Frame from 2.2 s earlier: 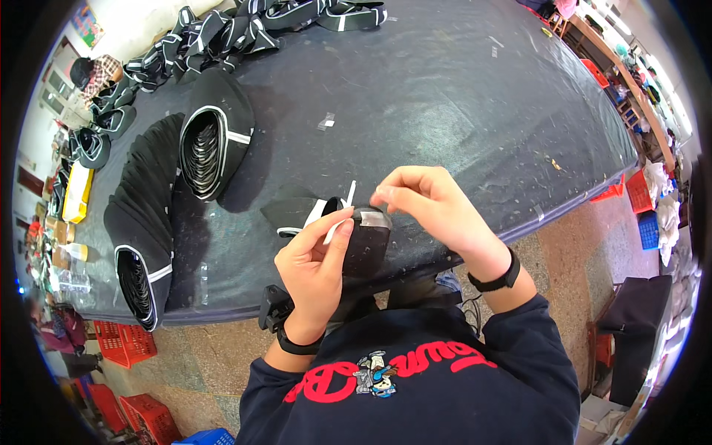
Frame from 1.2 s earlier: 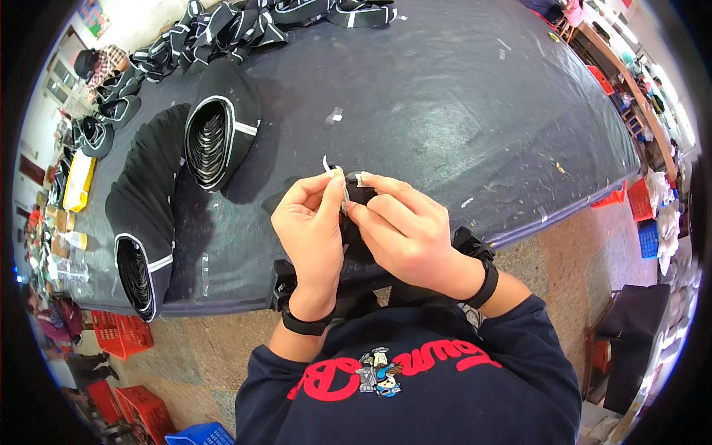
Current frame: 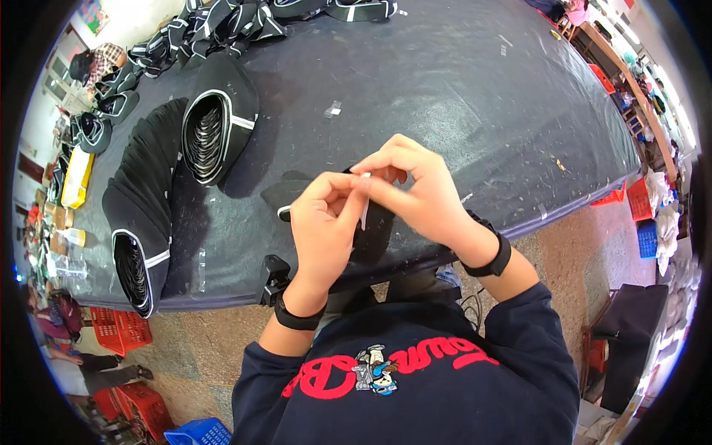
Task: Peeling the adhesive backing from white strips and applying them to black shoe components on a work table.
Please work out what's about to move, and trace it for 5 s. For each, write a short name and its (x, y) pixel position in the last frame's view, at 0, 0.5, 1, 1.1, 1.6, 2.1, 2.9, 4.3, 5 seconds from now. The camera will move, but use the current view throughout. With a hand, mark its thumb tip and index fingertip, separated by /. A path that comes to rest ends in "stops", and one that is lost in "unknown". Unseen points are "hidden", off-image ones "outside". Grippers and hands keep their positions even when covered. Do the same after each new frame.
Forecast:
black shoe upper with white trim: (354, 222) (356, 223) (355, 224) (355, 224) (365, 246) (336, 226) (206, 115) (218, 108) (218, 108)
white adhesive strip: (365, 204) (361, 264) (364, 260) (364, 260) (349, 265) (320, 274) hidden hidden hidden
left hand: (362, 184)/(358, 179) (358, 274)/(330, 273) (358, 279)/(335, 279) (359, 279)/(337, 280) (329, 273)/(309, 254) (338, 312)/(313, 262) (240, 195)/(177, 171) (233, 156)/(185, 144) (206, 176)/(183, 178)
right hand: (366, 187)/(367, 171) (382, 199)/(388, 198) (374, 240)/(379, 236) (372, 237)/(377, 234) (368, 266)/(369, 263) (382, 262)/(379, 252) (221, 154)/(206, 136) unknown

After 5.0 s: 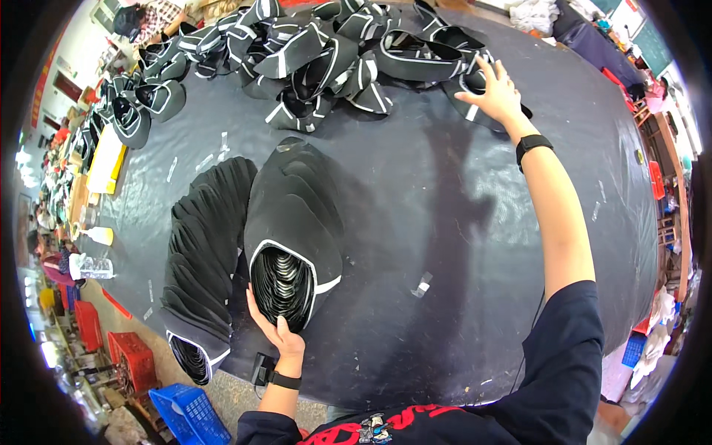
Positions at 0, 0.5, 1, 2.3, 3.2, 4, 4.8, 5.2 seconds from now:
black shoe upper with glossy lining: (484, 108) (506, 111) (486, 180) (435, 272) (435, 272) (432, 271) (443, 292) (443, 292)
bunch of black shoe uppers: (332, 87) (332, 87) (332, 87) (324, 107) (470, 135) (536, 213) stops
left hand: (278, 315)/(247, 291) (287, 322)/(253, 300) (283, 317)/(251, 295) (286, 317)/(254, 297) (285, 313)/(255, 292) (271, 301)/(235, 290) outside (304, 402)/(300, 389)
right hand: (459, 96)/(477, 55) (470, 95)/(473, 82) (453, 105)/(462, 86) (336, 130)/(321, 86) (490, 165)/(488, 161) (460, 299)/(468, 273) (442, 418)/(446, 411) (458, 436)/(460, 430)

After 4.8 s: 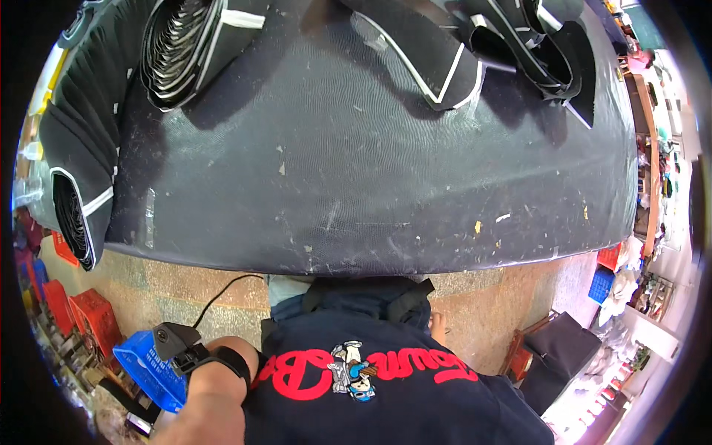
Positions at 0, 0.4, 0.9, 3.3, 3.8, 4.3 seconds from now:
right hand: (422, 322)/(427, 312) (444, 349)/(445, 340) (457, 362)/(455, 354) unknown

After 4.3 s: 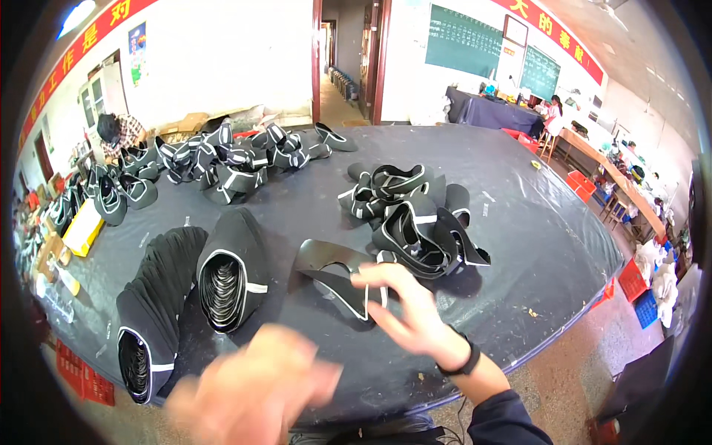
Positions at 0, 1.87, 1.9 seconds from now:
black shoe upper with glossy lining: (339, 278) (359, 349) (358, 355)
left hand: (262, 422)/(259, 411) (367, 389)/(375, 363) (369, 391)/(377, 366)
right hand: (387, 313)/(385, 274) (405, 365)/(395, 352) (407, 369)/(396, 355)

